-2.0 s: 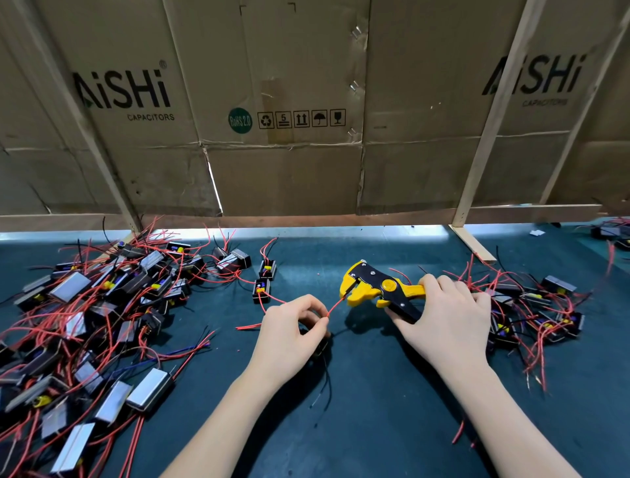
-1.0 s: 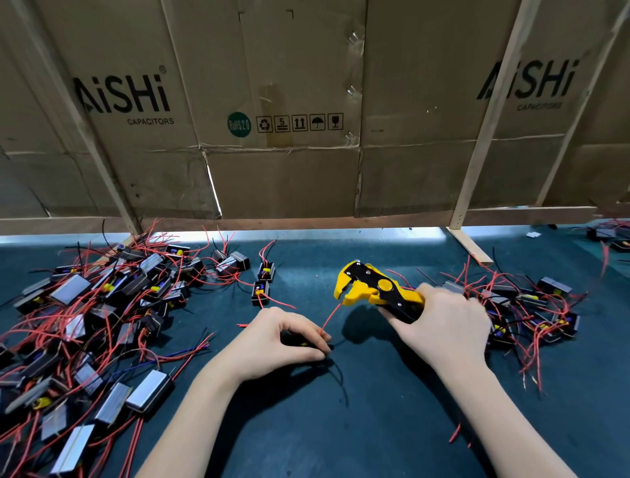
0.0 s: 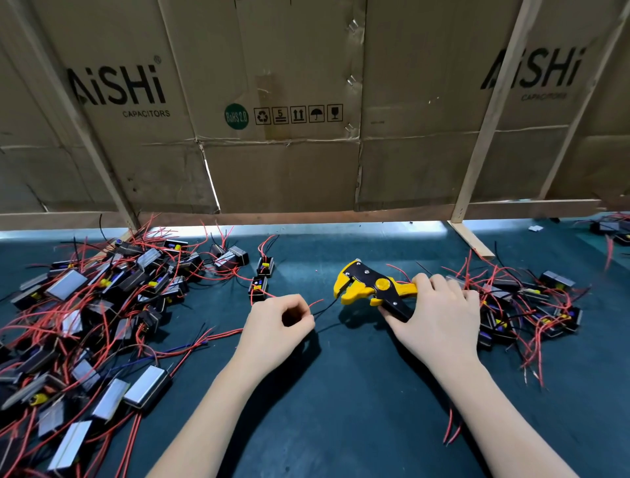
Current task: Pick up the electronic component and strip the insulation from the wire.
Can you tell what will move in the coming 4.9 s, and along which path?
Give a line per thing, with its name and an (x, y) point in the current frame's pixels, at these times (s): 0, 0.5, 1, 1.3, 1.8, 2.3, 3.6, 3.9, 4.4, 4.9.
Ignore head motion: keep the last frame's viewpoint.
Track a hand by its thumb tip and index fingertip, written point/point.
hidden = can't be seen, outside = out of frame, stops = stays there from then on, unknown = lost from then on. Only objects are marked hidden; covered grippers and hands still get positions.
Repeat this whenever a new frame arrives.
yellow and black wire stripper: (375, 287) (370, 292) (367, 296) (371, 291) (387, 287) (368, 294) (395, 275) (404, 257) (364, 286) (404, 277)
black component with red and black wires: (292, 317) (294, 320) (293, 319) (295, 322) (292, 325) (294, 327) (292, 329) (342, 347) hidden hidden
left hand: (308, 319)/(307, 328) (308, 321)/(308, 329) (306, 323)/(306, 329) (310, 326)/(310, 334) (306, 331)/(304, 339) (308, 333)/(301, 341) (309, 337)/(304, 346) (353, 333)/(363, 307) (204, 271)/(197, 251) (169, 299)/(144, 282)
right hand: (384, 310)/(421, 299) (379, 315)/(414, 307) (373, 306)/(410, 314) (375, 306)/(413, 314) (401, 315)/(432, 297) (390, 315)/(416, 292) (396, 299)/(436, 292) (407, 281)/(443, 269) (371, 314)/(397, 290) (424, 313)/(450, 288)

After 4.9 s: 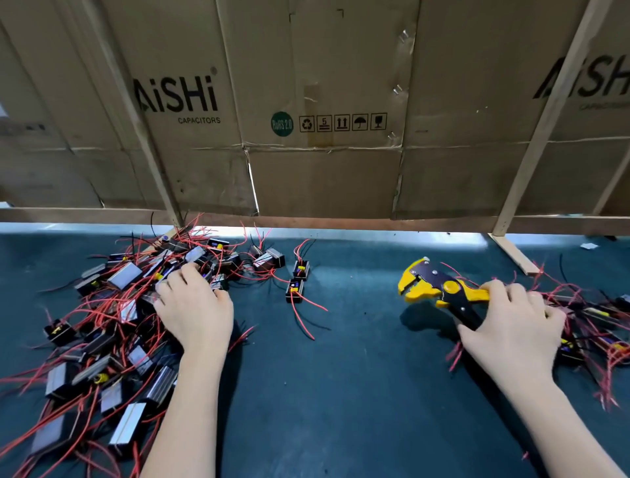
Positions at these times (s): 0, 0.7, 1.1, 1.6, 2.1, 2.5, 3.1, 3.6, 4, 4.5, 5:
yellow and black wire stripper: (444, 289) (404, 291) (410, 288) (427, 279) (429, 284) (419, 295) (410, 294) (409, 295) (409, 297) (424, 293) (403, 303)
black component with red and black wires: hidden hidden (244, 270) (345, 352) (345, 355) (343, 361) stops
left hand: (213, 295)/(192, 277) (208, 299)/(188, 286) (260, 265)/(256, 256) (348, 331)/(355, 320) (350, 326)/(356, 325) (362, 319)/(359, 327) (358, 315)/(357, 323) (358, 317)/(357, 324) (360, 319)/(357, 324) (368, 329)/(365, 338) (358, 322)/(357, 334)
right hand: (465, 328)/(495, 304) (414, 323)/(438, 298) (420, 319)/(444, 295) (431, 309)/(459, 290) (442, 318)/(472, 296) (447, 329)/(469, 304) (415, 314)/(453, 298) (413, 319)/(452, 315) (411, 316)/(457, 329) (427, 316)/(467, 306) (406, 324)/(442, 313)

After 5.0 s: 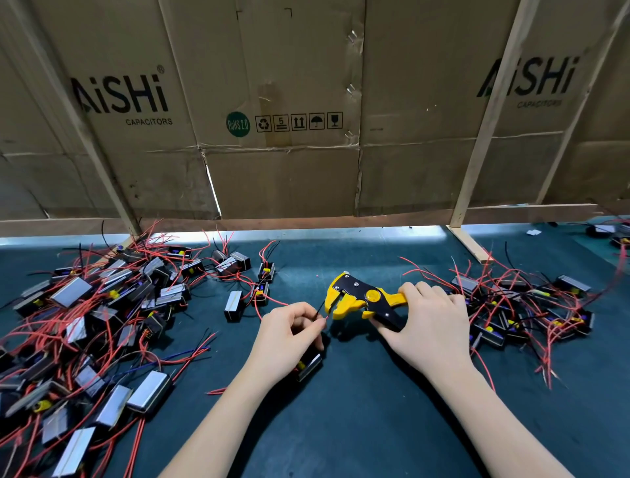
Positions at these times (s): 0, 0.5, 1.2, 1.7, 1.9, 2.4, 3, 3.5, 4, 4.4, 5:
yellow and black wire stripper: (366, 299) (363, 299) (389, 273) (377, 282) (381, 280) (384, 279) (388, 277) (389, 277) (383, 282) (373, 294) (367, 296)
black component with red and black wires: (308, 364) (309, 364) (374, 366) (434, 380) stops
black component with red and black wires: (233, 306) (233, 306) (233, 306) (233, 306) (227, 302) (336, 350) (338, 377) (328, 338) (329, 342) (326, 348) (318, 355)
left hand: (322, 320)/(321, 332) (323, 322)/(323, 333) (353, 343)/(355, 327) (238, 297)/(234, 281) (224, 296)/(226, 286) (327, 339)/(330, 336) (322, 333)/(328, 329) (333, 339)/(315, 331) (330, 327)/(340, 319) (330, 318)/(331, 325) (325, 320)/(324, 330)
right hand: (369, 318)/(403, 305) (371, 318)/(405, 322) (391, 296)/(424, 283) (379, 306)/(408, 287) (382, 304)/(412, 286) (384, 302)/(415, 288) (388, 301)/(420, 289) (389, 299)/(421, 289) (387, 304)/(418, 292) (387, 314)/(414, 297) (375, 317)/(406, 304)

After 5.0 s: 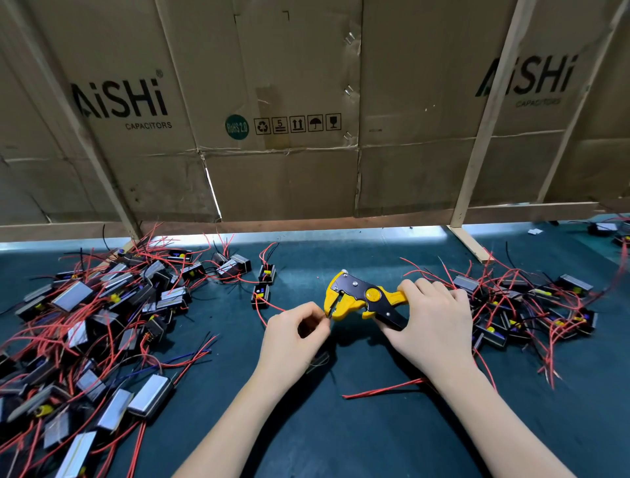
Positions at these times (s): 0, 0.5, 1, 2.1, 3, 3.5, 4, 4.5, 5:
yellow and black wire stripper: (367, 298) (367, 299) (370, 298) (384, 294) (401, 277) (387, 273) (375, 292) (363, 298) (366, 297)
left hand: (326, 322)/(325, 332) (325, 324)/(324, 332) (329, 356)/(335, 344) (333, 338)/(328, 346) (326, 325)/(326, 327) (316, 314)/(314, 326) (306, 316)/(307, 332) (322, 319)/(318, 334) (321, 323)/(313, 335)
right hand: (376, 318)/(407, 305) (375, 323)/(408, 316) (374, 320)/(411, 322) (393, 319)/(423, 304) (408, 304)/(443, 291) (393, 295)/(418, 278) (391, 322)/(416, 300) (378, 321)/(406, 301) (379, 320)/(407, 314)

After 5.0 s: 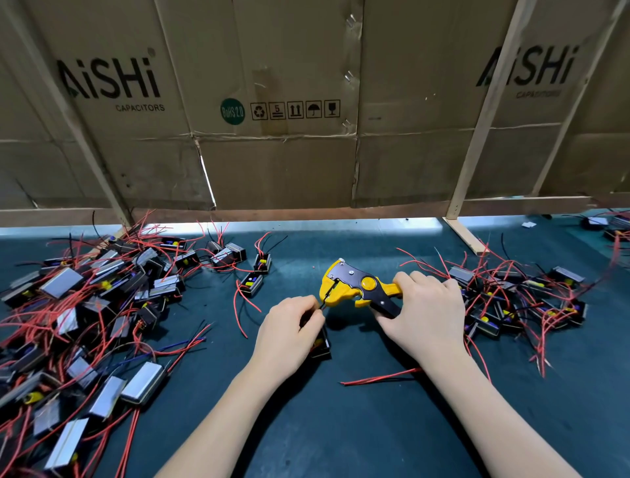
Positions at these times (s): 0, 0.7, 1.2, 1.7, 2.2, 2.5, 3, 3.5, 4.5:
yellow and black wire stripper: (362, 287) (392, 260) (432, 239) (398, 299) (434, 247) (431, 253) (455, 250) (452, 247) (404, 261)
black component with red and black wires: (320, 346) (311, 330) (427, 343) hidden hidden hidden hidden hidden hidden
black component with red and black wires: (251, 285) (251, 285) (251, 285) (251, 285) (251, 285) (254, 291) (258, 296) (216, 295) (216, 295)
black component with red and black wires: (262, 263) (262, 263) (262, 263) (262, 263) (262, 263) (262, 263) (262, 263) (283, 281) (330, 319)
left hand: (318, 311)/(309, 324) (337, 338)/(313, 304) (362, 321)/(359, 289) (233, 273)/(239, 263) (232, 282)/(235, 263) (256, 300)/(265, 294) (260, 302)/(260, 290) (289, 281)/(275, 257) (337, 321)/(345, 307)
right hand: (375, 310)/(403, 303) (389, 278)/(423, 270) (406, 268)/(421, 281) (388, 326)/(404, 347) (410, 266)/(423, 287) (402, 267)/(407, 281) (425, 261)/(426, 273) (421, 261)/(424, 273) (388, 283)/(415, 296)

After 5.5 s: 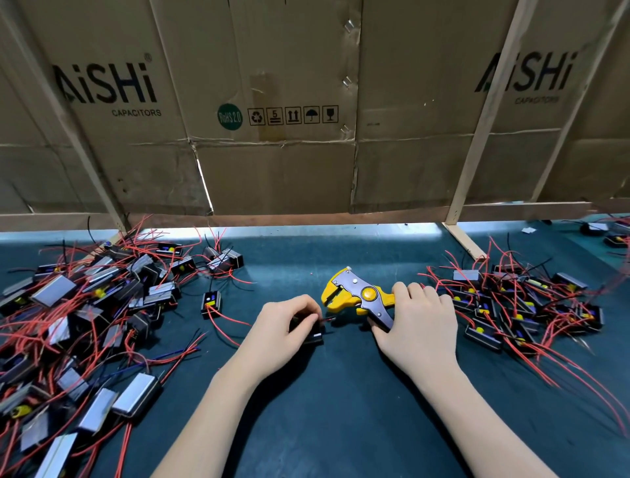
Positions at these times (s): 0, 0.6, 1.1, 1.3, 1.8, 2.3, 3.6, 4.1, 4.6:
black component with red and black wires: (311, 333) (311, 333) (306, 348) (305, 353) (307, 348) (312, 340) (310, 344) stops
left hand: (314, 317)/(321, 321) (314, 319)/(319, 326) (320, 333)/(324, 347) (323, 337)/(323, 350) (317, 321)/(319, 332) (314, 312)/(313, 319) (321, 324)/(319, 329) stops
right hand: (378, 330)/(403, 314) (380, 327)/(406, 314) (380, 323)/(406, 312) (380, 321)/(406, 309) (383, 329)/(407, 315) (370, 326)/(399, 314) (374, 331)/(401, 329) (380, 318)/(409, 308) (371, 325)/(400, 313)

